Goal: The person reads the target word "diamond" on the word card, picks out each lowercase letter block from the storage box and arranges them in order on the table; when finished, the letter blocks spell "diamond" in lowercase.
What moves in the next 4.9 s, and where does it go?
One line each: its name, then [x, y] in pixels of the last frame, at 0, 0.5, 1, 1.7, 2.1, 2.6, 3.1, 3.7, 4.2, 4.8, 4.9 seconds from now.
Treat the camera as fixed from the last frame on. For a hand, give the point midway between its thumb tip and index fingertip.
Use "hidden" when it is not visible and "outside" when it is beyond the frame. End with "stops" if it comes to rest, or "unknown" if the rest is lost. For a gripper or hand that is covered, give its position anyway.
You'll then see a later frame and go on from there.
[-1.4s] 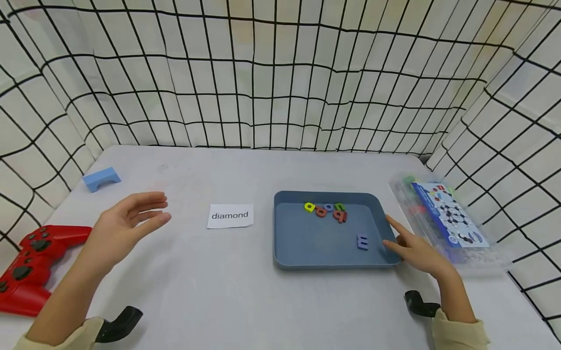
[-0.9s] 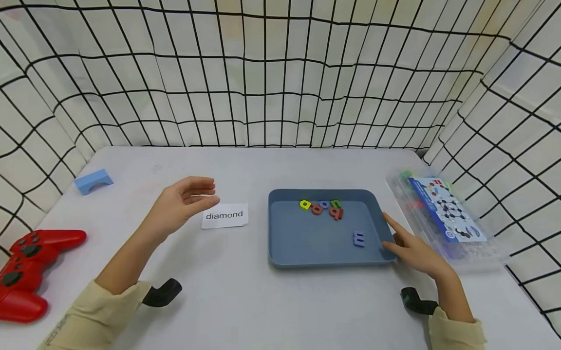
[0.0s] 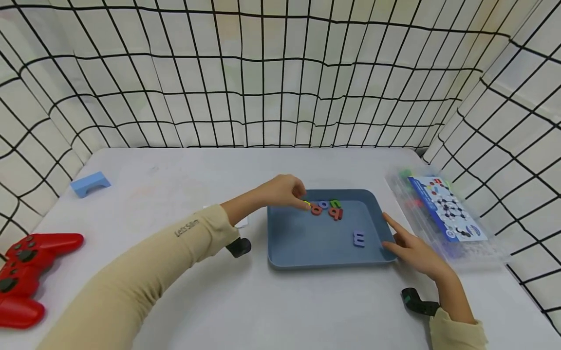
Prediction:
red letter d block: [316, 210] hidden hidden hidden hidden [319, 216] [325, 214] [296, 186] [205, 212] [164, 244] [163, 246]
left hand: [296, 201] [306, 207] [308, 209] [311, 214] [305, 216] [307, 218] [315, 213] [287, 188] [198, 212] [157, 243] [156, 245]

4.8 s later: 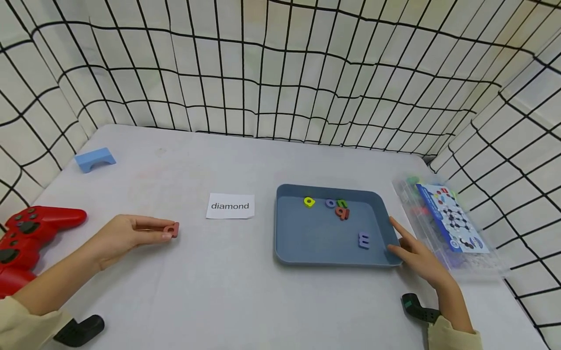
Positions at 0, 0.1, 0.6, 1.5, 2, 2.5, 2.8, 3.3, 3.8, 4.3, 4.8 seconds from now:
dark red letter i block: [347, 214] [347, 214] [347, 214] [347, 214] [347, 214] [347, 214] [347, 214] hidden hidden hidden [343, 200]
left hand: [166, 229] [164, 231] [163, 236] [192, 203] [315, 178] [346, 187] [344, 202] [339, 211] [340, 217] [343, 215] [334, 201]

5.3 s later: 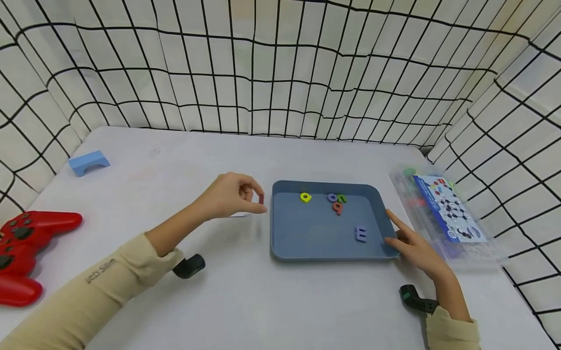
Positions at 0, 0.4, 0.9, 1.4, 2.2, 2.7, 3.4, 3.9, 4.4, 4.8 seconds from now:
dark red letter i block: [261, 200] [198, 222] [178, 233] [176, 235] stops
left hand: [253, 204] [192, 226] [172, 236] [171, 237] [171, 236] [173, 229] [236, 194] [304, 175] [311, 188] [304, 194]

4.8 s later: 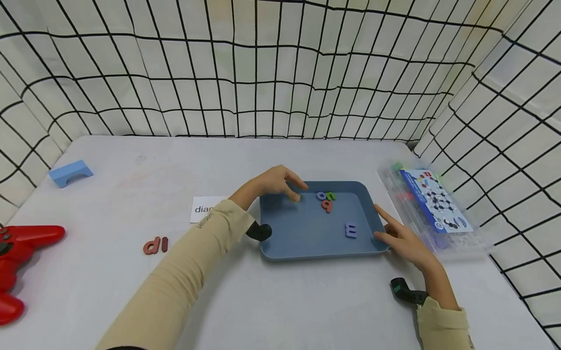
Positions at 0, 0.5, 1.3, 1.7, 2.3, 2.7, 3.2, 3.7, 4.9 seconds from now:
yellow letter a block: [294, 197] [295, 197] [298, 200] [303, 191] [249, 206] [190, 227] [174, 237] [174, 241] [171, 242]
left hand: [292, 194] [287, 196] [291, 200] [296, 191] [243, 209] [187, 230] [171, 239] stops

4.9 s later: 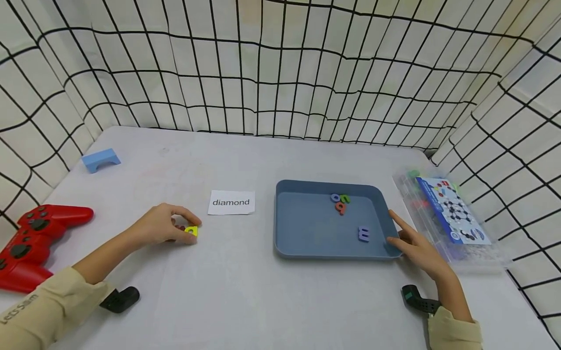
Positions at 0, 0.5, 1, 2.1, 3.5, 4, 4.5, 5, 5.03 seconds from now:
purple letter m block: [363, 234] [363, 234] [363, 234] [363, 234] [356, 222] [294, 224] [228, 229] [223, 229] [223, 230]
left hand: [189, 232] [227, 202] [323, 181] [354, 226] [346, 222] [283, 224] [219, 230] stops

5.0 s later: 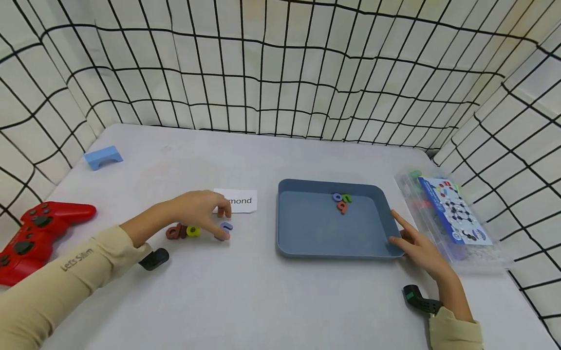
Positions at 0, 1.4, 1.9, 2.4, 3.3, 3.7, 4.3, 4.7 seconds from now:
purple letter m block: [225, 228] [212, 229] stops
left hand: [217, 230] [199, 231] [197, 232] [209, 218] [332, 170] [333, 188] [328, 198] [325, 201]

